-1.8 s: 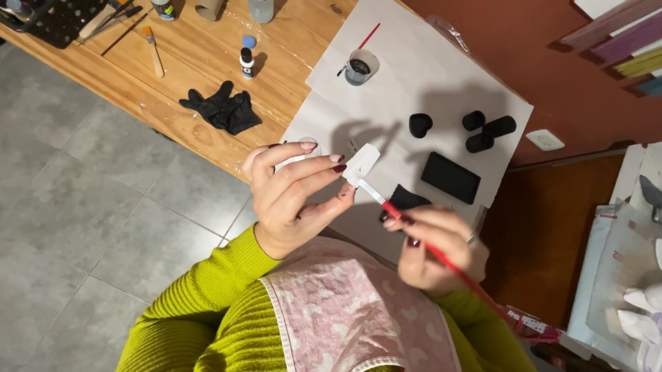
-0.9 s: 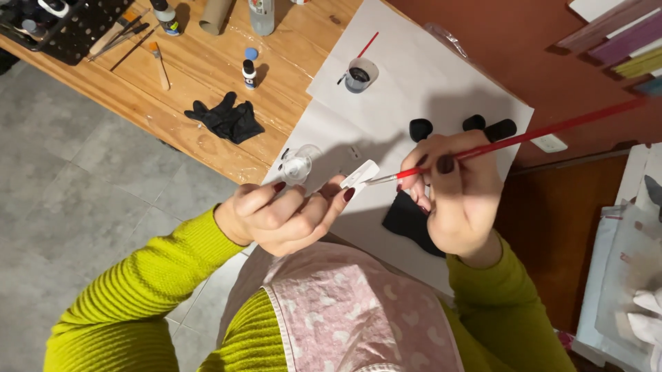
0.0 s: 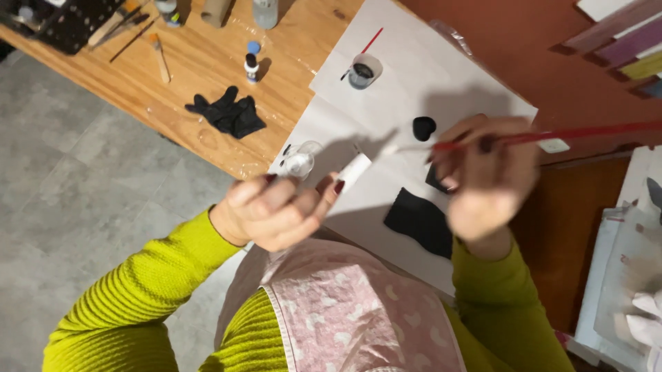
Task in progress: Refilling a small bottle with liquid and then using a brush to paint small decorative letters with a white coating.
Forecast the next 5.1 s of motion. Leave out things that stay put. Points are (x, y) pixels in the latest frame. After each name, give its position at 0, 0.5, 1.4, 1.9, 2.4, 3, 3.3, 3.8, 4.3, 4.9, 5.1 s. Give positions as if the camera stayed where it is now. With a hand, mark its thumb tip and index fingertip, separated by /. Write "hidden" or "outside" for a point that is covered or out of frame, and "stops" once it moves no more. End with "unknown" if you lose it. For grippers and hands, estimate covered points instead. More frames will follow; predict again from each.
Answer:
red-handled paintbrush: (522, 138) (316, 159) (452, 128) (494, 140) (492, 153) (472, 226) (472, 220) (481, 224) (460, 238) (413, 232) (418, 227)
small white letter A: (353, 172) (241, 184) (303, 168) (334, 178) (345, 182) (318, 163) (320, 164) (322, 163) (324, 156) (325, 137) (327, 138)
left hand: (320, 182)/(329, 187) (239, 204)/(230, 200) (276, 180)/(287, 183) (306, 176)/(317, 191) (314, 187)/(324, 196) (313, 188)/(295, 157) (314, 189)/(297, 159) (317, 189)/(301, 159) (318, 182)/(300, 154) (321, 169)/(298, 151) (324, 169)/(301, 152)
right hand: (467, 141)/(463, 144) (310, 163)/(311, 160) (451, 122)/(445, 125) (465, 141)/(453, 146) (463, 150)/(462, 153) (470, 229)/(463, 198) (471, 230)/(461, 198) (476, 224)/(463, 197) (451, 240)/(457, 214) (403, 233)/(408, 216) (409, 237)/(415, 213)

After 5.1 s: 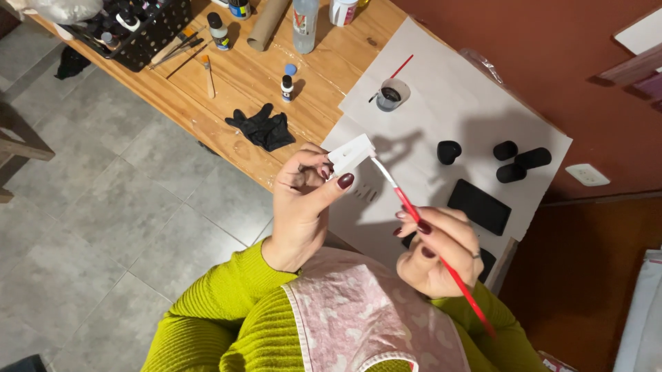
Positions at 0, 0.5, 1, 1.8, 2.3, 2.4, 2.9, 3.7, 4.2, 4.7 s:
red-handled paintbrush: (431, 242) (427, 253) (596, 249) (559, 234) (469, 220) (453, 221) (438, 213) (434, 217) stops
small white letter A: (351, 154) (352, 153) (361, 167) (408, 184) stops
left hand: (346, 183)/(326, 166) (347, 184)/(327, 166) (357, 193)/(344, 172) (404, 193)/(397, 188) (393, 211)/(385, 198) (391, 218)/(384, 199) (398, 215)/(391, 193) stops
right hand: (423, 250)/(430, 228) (422, 251)/(429, 231) (597, 266)/(588, 247) (569, 235)/(555, 231) (475, 222)/(471, 214) (460, 226)/(455, 216) (445, 222)/(443, 215) (440, 222)/(436, 218) stops

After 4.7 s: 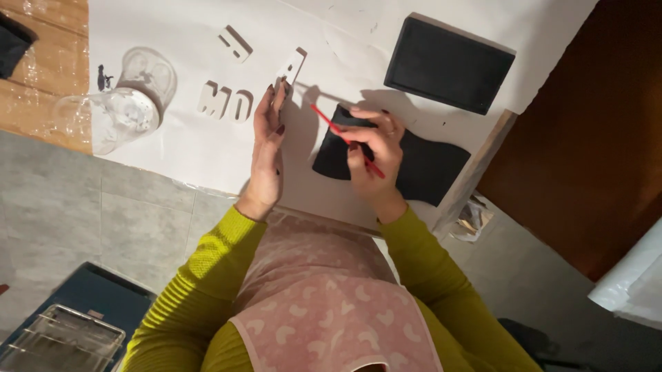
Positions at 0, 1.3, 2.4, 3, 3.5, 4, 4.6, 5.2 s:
red-handled paintbrush: (341, 134) (335, 117) (324, 131) (319, 126) (319, 131) (324, 135) (314, 136) (358, 120)
left hand: (281, 133)/(272, 86) (292, 138)/(281, 91) (280, 157)/(270, 108) (274, 189)/(277, 157) (276, 190)/(281, 160) (278, 188)/(283, 159) (272, 194)/(274, 166) (271, 196)/(273, 170)
right hand: (351, 142)/(346, 133) (326, 110)/(323, 97) (311, 110)/(309, 100) (305, 116)/(300, 107) (308, 121)/(304, 110) (315, 119)/(311, 108) (307, 124)/(300, 114) (351, 110)/(344, 95)

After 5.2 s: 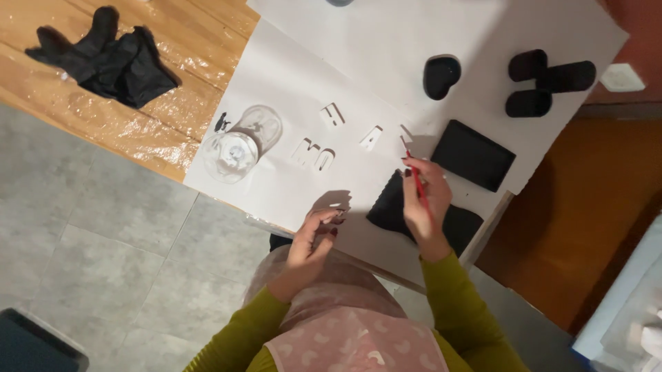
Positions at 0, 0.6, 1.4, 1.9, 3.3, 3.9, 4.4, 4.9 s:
red-handled paintbrush: (418, 182) (436, 112) (437, 115) (433, 117) (435, 142) (435, 146) (430, 149) (428, 150)
left hand: (330, 236)/(338, 213) (351, 193)/(352, 162) (347, 186)/(351, 154) (345, 184)/(350, 152) (352, 187)/(352, 151) (353, 184)/(351, 149) (362, 178)/(357, 146) (359, 182)/(354, 147)
right hand: (412, 174)/(411, 162) (419, 112)/(411, 118) (417, 117)/(409, 121) (415, 117)/(408, 121) (421, 136)/(409, 138) (423, 140)/(416, 138) (419, 148)/(412, 142) (416, 150)/(411, 145)

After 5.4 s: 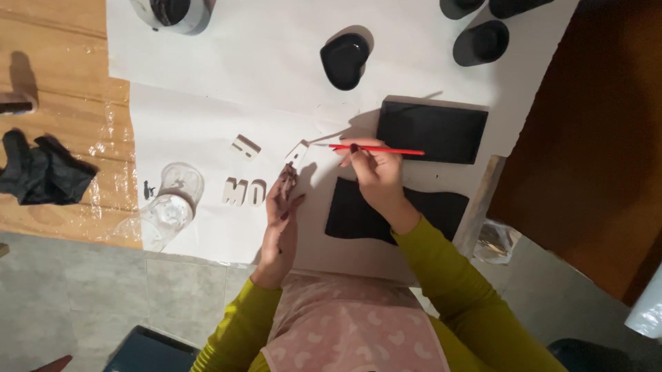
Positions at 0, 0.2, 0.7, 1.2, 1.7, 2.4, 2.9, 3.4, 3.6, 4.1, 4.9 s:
red-handled paintbrush: (368, 148) (368, 167) (340, 226) (301, 294) outside outside (164, 370) (340, 252) (309, 231) stops
clear plastic cup of white paint: (163, 218) (163, 218) (163, 218) (168, 215) (172, 267) (172, 279) (178, 276) (159, 212) (163, 207) (165, 203) (170, 197)
left hand: (285, 217)/(283, 175) (288, 216)/(287, 175) (280, 273)/(270, 245) (194, 235)/(134, 203) (179, 282)/(144, 268) (181, 293)/(140, 277) (185, 288)/(146, 273) (184, 230)/(133, 202) (189, 226)/(138, 198) (189, 223)/(147, 195) (192, 217)/(151, 188)
right hand: (353, 151)/(344, 146) (354, 167)/(348, 157) (333, 222)/(324, 218) (293, 289)/(284, 282) (169, 371)/outside (162, 360)/outside (167, 359)/(145, 370) (342, 254)/(340, 252) (315, 239)/(308, 236) stops

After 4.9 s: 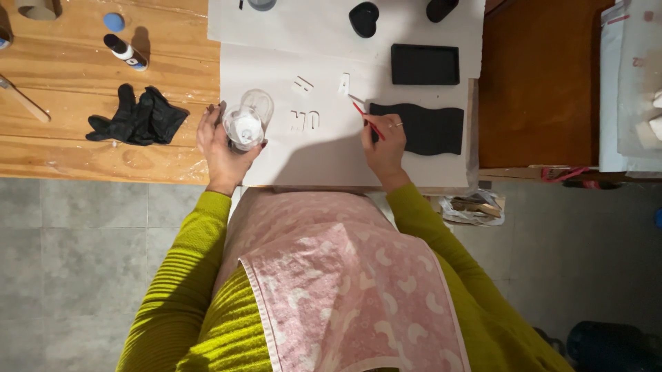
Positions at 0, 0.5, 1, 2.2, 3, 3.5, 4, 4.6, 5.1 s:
red-handled paintbrush: (366, 118) (363, 118) (358, 115) (359, 116) (356, 115) (354, 111) (374, 84) (348, 57) (336, 55)
right hand: (368, 126)/(365, 117) (365, 125)/(361, 117) (359, 123)/(356, 115) (360, 125)/(357, 116) (355, 121)/(354, 113) (355, 120)/(354, 111) (375, 88)/(370, 88) (346, 64)/(350, 68) (340, 65)/(344, 67)

